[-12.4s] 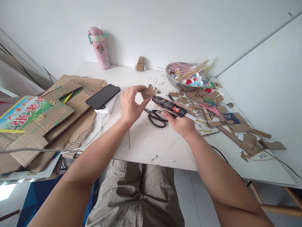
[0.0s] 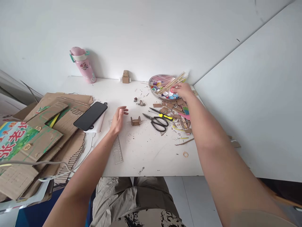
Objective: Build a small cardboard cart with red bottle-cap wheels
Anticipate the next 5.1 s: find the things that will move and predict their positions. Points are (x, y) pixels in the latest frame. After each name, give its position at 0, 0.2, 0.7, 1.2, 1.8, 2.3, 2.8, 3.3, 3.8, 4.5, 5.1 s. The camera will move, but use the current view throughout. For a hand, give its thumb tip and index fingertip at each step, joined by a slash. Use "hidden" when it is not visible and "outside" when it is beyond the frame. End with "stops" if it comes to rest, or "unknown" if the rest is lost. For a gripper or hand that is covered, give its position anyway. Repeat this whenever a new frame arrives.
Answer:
black-handled scissors: (157, 122) (157, 122) (157, 122) (157, 122) (157, 122) (157, 122) (157, 122) (155, 121) (155, 119) (148, 123) (147, 124)
red bottle cap: hidden hidden hidden hidden hidden (161, 96) (135, 120) (135, 118) (130, 114) (138, 115) (135, 110)
red bottle cap: hidden hidden hidden hidden hidden (170, 98) (152, 125) (152, 130) stops
left hand: (120, 106)/(126, 108) (120, 105)/(126, 108) (121, 106)/(126, 108) (121, 106)/(126, 108) (122, 106)/(126, 108) (126, 110)/(125, 106) (140, 123)/(140, 116) (140, 124)/(134, 115) (134, 119)/(129, 112) (143, 120)/(135, 112) (137, 113)/(136, 106)

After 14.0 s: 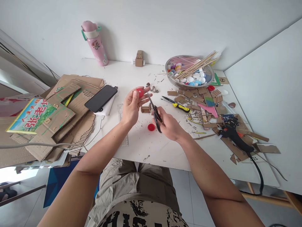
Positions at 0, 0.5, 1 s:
red bottle cap: (140, 93) (139, 94) (136, 98)
left hand: (137, 84)/(143, 89) (134, 81)/(139, 90) (130, 78)/(131, 99)

